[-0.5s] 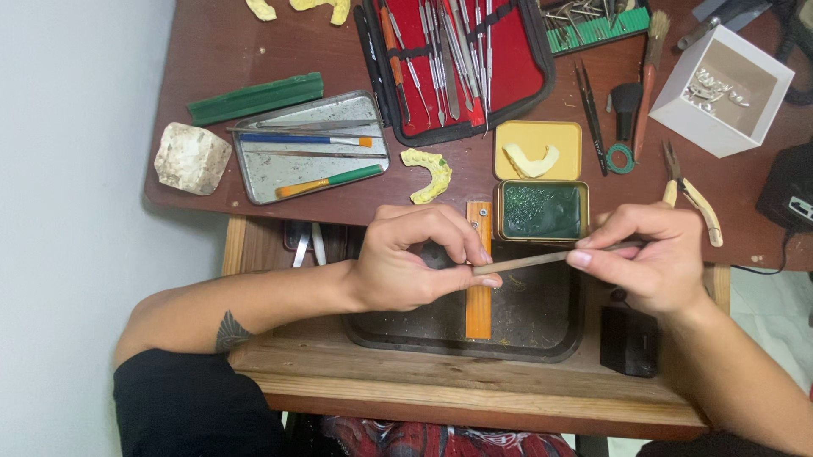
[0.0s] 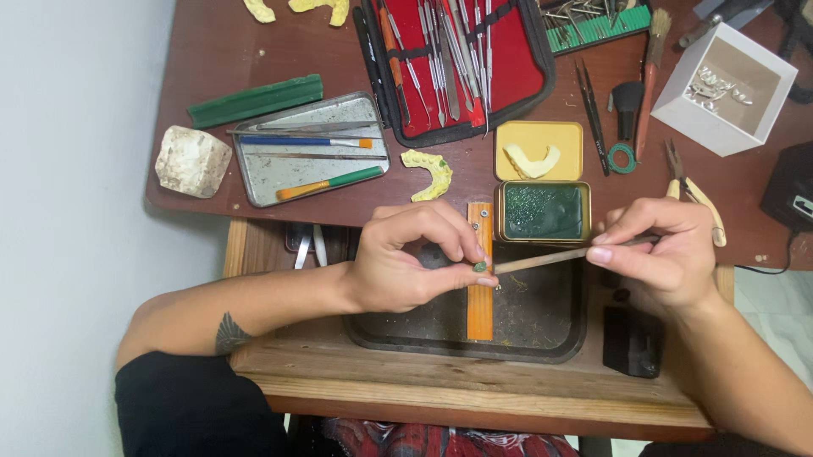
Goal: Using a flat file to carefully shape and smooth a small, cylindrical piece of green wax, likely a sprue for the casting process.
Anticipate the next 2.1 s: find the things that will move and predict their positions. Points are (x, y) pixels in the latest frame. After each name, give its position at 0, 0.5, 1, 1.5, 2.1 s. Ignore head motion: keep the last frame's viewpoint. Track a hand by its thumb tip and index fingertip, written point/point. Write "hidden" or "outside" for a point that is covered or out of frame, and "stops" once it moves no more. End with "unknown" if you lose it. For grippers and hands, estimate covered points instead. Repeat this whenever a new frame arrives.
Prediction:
left hand: (492, 283)/(457, 263) (496, 284)/(461, 256) (494, 287)/(456, 261) (487, 278)/(478, 271) (489, 274)/(472, 242)
right hand: (590, 253)/(606, 251) (577, 251)/(597, 254) (572, 252)/(589, 250) (591, 248)/(607, 246) (584, 245)/(599, 243)

